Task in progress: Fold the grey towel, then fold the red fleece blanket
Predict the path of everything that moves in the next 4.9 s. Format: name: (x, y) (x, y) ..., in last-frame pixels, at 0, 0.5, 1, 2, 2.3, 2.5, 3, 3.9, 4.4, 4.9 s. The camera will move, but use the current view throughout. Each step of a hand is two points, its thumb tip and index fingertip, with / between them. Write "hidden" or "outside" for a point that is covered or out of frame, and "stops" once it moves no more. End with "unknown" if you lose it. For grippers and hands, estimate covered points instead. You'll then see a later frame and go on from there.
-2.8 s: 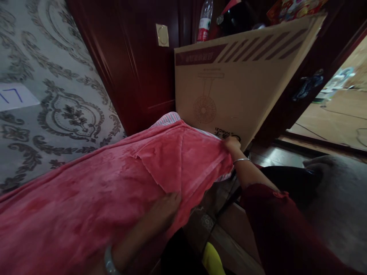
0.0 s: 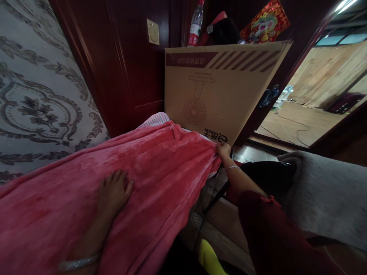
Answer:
red fleece blanket: (97, 195) (97, 196) (108, 193) (131, 182) (130, 181) (131, 179) (132, 181) (132, 182) (133, 182) (125, 183)
left hand: (129, 180)/(126, 173) (129, 181)/(126, 173) (128, 185)/(127, 176) (115, 161)/(112, 163) (110, 158)/(108, 162) (110, 161)/(108, 165) (109, 160)/(105, 164) (106, 162)/(105, 167) (105, 162)/(105, 167) (108, 159)/(105, 165)
right hand: (216, 146)/(217, 147) (203, 135)/(199, 132) (176, 126)/(177, 127) (177, 125)/(178, 127) (176, 127)/(176, 129) (177, 128)/(177, 131) (177, 129)/(178, 129) (177, 128)/(176, 129) (178, 130)/(178, 131) (186, 134)/(185, 130)

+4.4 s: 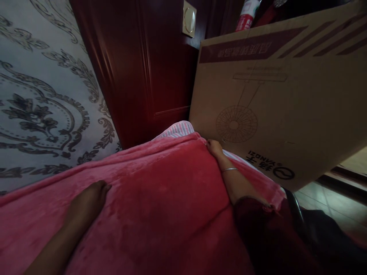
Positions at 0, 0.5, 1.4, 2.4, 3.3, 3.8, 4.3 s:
red fleece blanket: (140, 208) (130, 210) (133, 211) (124, 214) (167, 202) (175, 199) (166, 208)
left hand: (107, 184)/(107, 188) (111, 182)/(107, 187) (111, 180)/(108, 183) (114, 176)/(108, 186) (199, 144)/(199, 142) (189, 143)/(190, 141) (210, 154)/(210, 147)
right hand: (205, 144)/(204, 145) (217, 151)/(215, 145) (251, 170)/(251, 171) (265, 180)/(270, 182) (278, 173)/(273, 166) (263, 171)/(259, 166) (261, 170)/(256, 165)

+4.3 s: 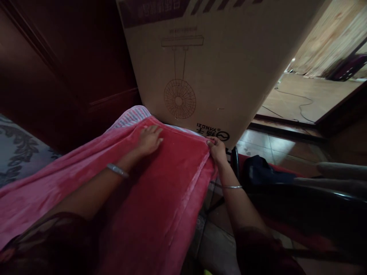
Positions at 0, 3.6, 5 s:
red fleece blanket: (123, 202) hidden (75, 230)
right hand: (208, 141)/(205, 138) (201, 143)/(198, 134) (150, 132)/(152, 127)

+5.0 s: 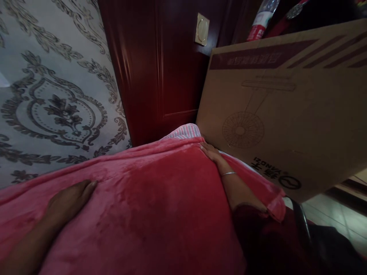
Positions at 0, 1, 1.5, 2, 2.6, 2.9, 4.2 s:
left hand: (92, 184)/(91, 184) (92, 182)/(93, 184) (96, 181)/(95, 185) (119, 229)/(122, 202) outside unknown
right hand: (199, 147)/(200, 142) (197, 150)/(195, 144) (215, 162)/(213, 154) (228, 173)/(226, 164) (208, 218)/(205, 196) (227, 233)/(215, 215) (249, 238)/(234, 217)

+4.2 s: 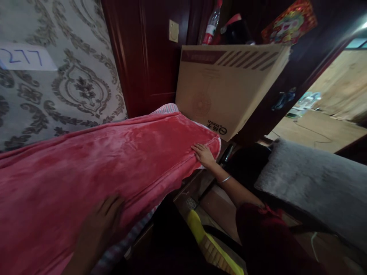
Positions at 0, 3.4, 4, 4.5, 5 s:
red fleece blanket: (92, 176) (86, 202) hidden hidden (115, 186)

